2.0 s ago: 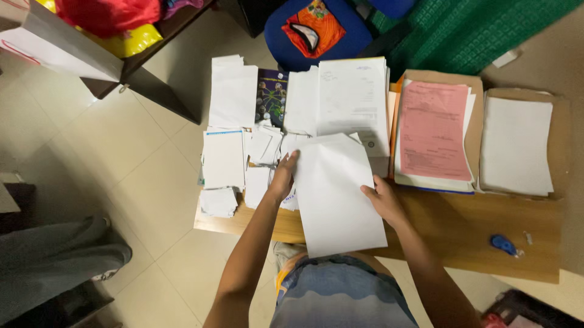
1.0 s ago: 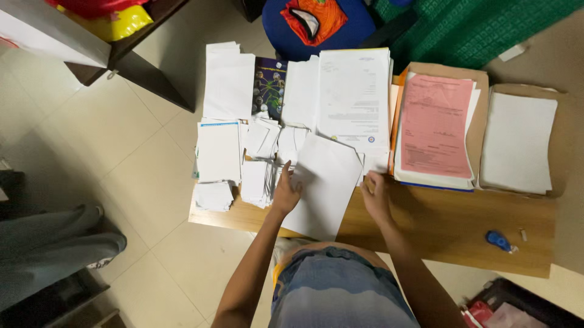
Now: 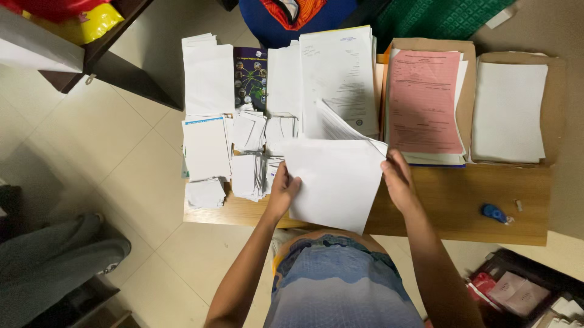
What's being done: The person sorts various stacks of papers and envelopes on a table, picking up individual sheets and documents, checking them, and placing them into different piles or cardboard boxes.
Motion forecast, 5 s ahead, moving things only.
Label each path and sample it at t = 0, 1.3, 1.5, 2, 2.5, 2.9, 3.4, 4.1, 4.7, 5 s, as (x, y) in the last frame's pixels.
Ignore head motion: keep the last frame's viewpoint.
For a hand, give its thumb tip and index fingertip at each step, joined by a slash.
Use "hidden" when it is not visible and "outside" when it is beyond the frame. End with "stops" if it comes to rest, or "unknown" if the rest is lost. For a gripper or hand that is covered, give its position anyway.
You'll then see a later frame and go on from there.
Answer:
white sheets with a folded corner: (334, 180) (327, 189) (334, 180) (408, 135) (419, 104) (419, 103) (428, 108) stops
small square white paper: (320, 77) (320, 77) (320, 77) (320, 77) (320, 77) (320, 77) (320, 77) (314, 84) (269, 185) (227, 181)
left hand: (299, 179)/(297, 162) (297, 181)/(294, 168) (293, 160)/(288, 148) (378, 102)/(375, 85) (303, 184)/(300, 173) (324, 211)/(322, 200) (321, 223)/(320, 199) (265, 225)/(263, 208) (235, 185)/(262, 187) (219, 186)/(214, 178)
right hand: (384, 165)/(380, 157) (352, 199)/(354, 193) (364, 188)/(364, 185) (444, 157)/(444, 155) (462, 110)/(470, 102) (458, 109)/(465, 99) (320, 113)/(327, 91) (319, 103)/(320, 84) (279, 201)/(265, 194) (235, 204)/(219, 196)

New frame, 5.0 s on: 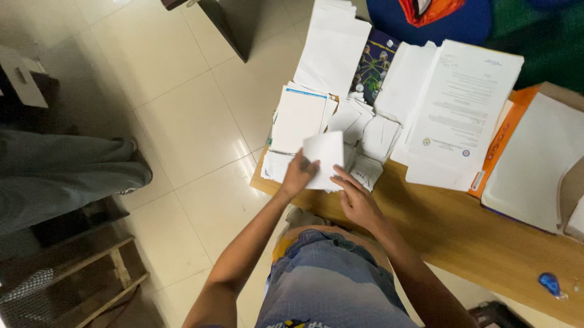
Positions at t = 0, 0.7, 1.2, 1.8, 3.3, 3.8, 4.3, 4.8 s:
small square white paper: (323, 160) (312, 125) stops
printed document with letterhead and seals: (464, 105) (464, 105) (464, 105) (490, 107) (492, 246) (482, 215) (453, 252) outside
left hand: (319, 163)/(312, 152) (310, 156)/(306, 140) (415, 205)/(419, 199) (378, 212)/(379, 206) (462, 241)/(461, 223) (449, 235)/(445, 225) (412, 261)/(408, 247) (509, 266)/(507, 256)
right hand: (344, 191)/(332, 178) (376, 202)/(373, 194) (423, 205)/(424, 198) (499, 158)/(500, 142) (580, 238)/(550, 222) (515, 266)/(504, 253) (487, 318)/(468, 296) outside/(560, 320)

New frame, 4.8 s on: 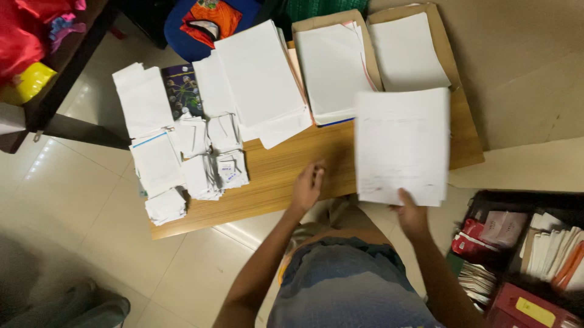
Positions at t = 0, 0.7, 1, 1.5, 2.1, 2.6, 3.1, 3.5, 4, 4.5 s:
white sheets with a folded corner: (333, 69) (333, 69) (333, 69) (337, 38) (348, 59) (338, 70) stops
printed document with letterhead and seals: (401, 147) (472, 98) (469, 95) (440, 97) (368, 100) hidden hidden hidden hidden hidden
white sheet with black logo: (260, 75) (260, 75) (260, 75) (260, 75) (260, 75) (260, 75) (260, 75) (260, 75) (259, 89) (274, 108)
bunch of plain white sheets: hidden hidden hidden hidden hidden hidden hidden hidden (261, 93) (279, 111)
left hand: (322, 169)/(322, 162) (354, 110)/(346, 87) (352, 112)/(348, 93) (318, 55)/(317, 44) (352, 94)/(364, 74) (317, 140)/(311, 126) (250, 118)/(234, 120) (248, 116)/(236, 111) (243, 134)/(234, 120) (261, 150)/(253, 136)
right hand: (401, 189)/(400, 183) (456, 150)/(457, 145) (455, 145)/(457, 138) (442, 145)/(440, 141) (362, 91)/(355, 94) (395, 162)/(385, 165) (310, 128)/(303, 131) (281, 151)/(276, 155) (277, 149)/(279, 145) (299, 155)/(304, 149)

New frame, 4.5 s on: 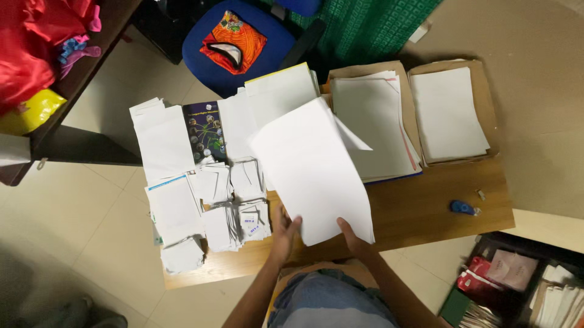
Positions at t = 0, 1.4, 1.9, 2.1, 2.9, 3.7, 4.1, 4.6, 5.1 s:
white sheet with black logo: (312, 171) (408, 218) (407, 212) (403, 154) (379, 126) (376, 119) stops
white half sheet: hidden hidden hidden hidden hidden hidden hidden (351, 178) (287, 229)
bunch of plain white sheets: (318, 173) (410, 203) (412, 208) (381, 200) (337, 220) (378, 196) (379, 197) (410, 189) (377, 216)
left hand: (300, 218)/(290, 201) (386, 229)/(379, 216) (382, 217)/(378, 208) (362, 213)/(363, 213) (327, 243)/(324, 237) (352, 217)/(330, 202) (355, 218)/(339, 201) (343, 219)/(340, 205) (272, 247)/(271, 243)
right hand: (338, 222)/(341, 212) (439, 195)/(435, 187) (457, 203)/(469, 202) (457, 155)/(467, 152) (403, 120)/(417, 97) (413, 202)/(416, 177) (408, 196)/(408, 187) (443, 195)/(443, 192) (411, 206)/(412, 200)

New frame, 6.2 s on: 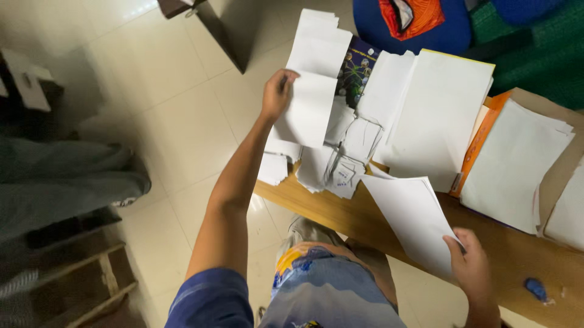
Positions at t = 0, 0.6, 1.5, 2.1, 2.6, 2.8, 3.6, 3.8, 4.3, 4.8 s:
white half sheet: (306, 108) (318, 55) (356, 69) stops
white sheet printed on one side: hidden hidden hidden (503, 178) outside outside outside outside outside hidden
bunch of plain white sheets: (415, 219) (387, 230) (525, 227) (499, 238) (478, 257) (471, 259) (506, 226) (502, 230) (511, 232) (580, 167)
left hand: (291, 76)/(296, 75) (303, 27)/(300, 9) (486, 208)/(480, 184) (453, 208)/(445, 197) (552, 279)/outside outside (513, 181)/(507, 158) (460, 217)/(455, 209) (465, 225)/(474, 225) (522, 188)/(519, 166)
right hand: (447, 237)/(452, 231) (420, 259)/(427, 254) (560, 262)/(576, 257) (531, 255)/(537, 245) (502, 248)/(505, 236) (498, 248)/(507, 236) (539, 255)/(543, 237) (550, 254)/(559, 230) (548, 259)/(569, 241) (582, 210)/outside

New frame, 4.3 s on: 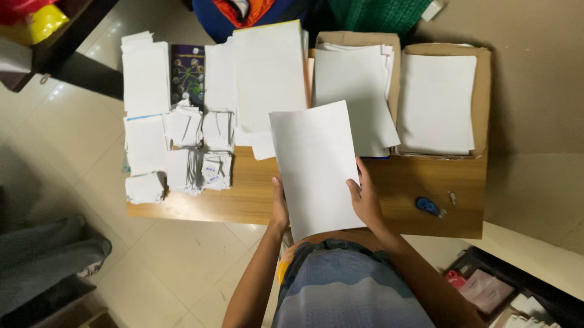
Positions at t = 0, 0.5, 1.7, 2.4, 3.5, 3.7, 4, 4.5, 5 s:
white sheet printed on one side: (358, 93) hidden hidden hidden hidden hidden (346, 144) (321, 131) (337, 96)
bunch of plain white sheets: (318, 169) (359, 93) (361, 95) (359, 96) (358, 133) (352, 156) (332, 197) (346, 166) (373, 157)
left hand: (274, 177)/(300, 174) (323, 127)/(314, 110) (332, 141)/(325, 126) (317, 119)/(317, 98) (302, 158)/(306, 153) (298, 174)/(299, 164) (305, 189)/(302, 180) (311, 157)/(301, 152) (310, 169)/(300, 133)
right hand: (349, 181)/(359, 159) (383, 128)/(394, 110) (360, 149)/(357, 121) (350, 152)/(353, 127) (375, 158)/(377, 149) (371, 175)/(369, 170) (368, 196)/(367, 191) (403, 161)/(405, 141) (420, 173)/(425, 163)

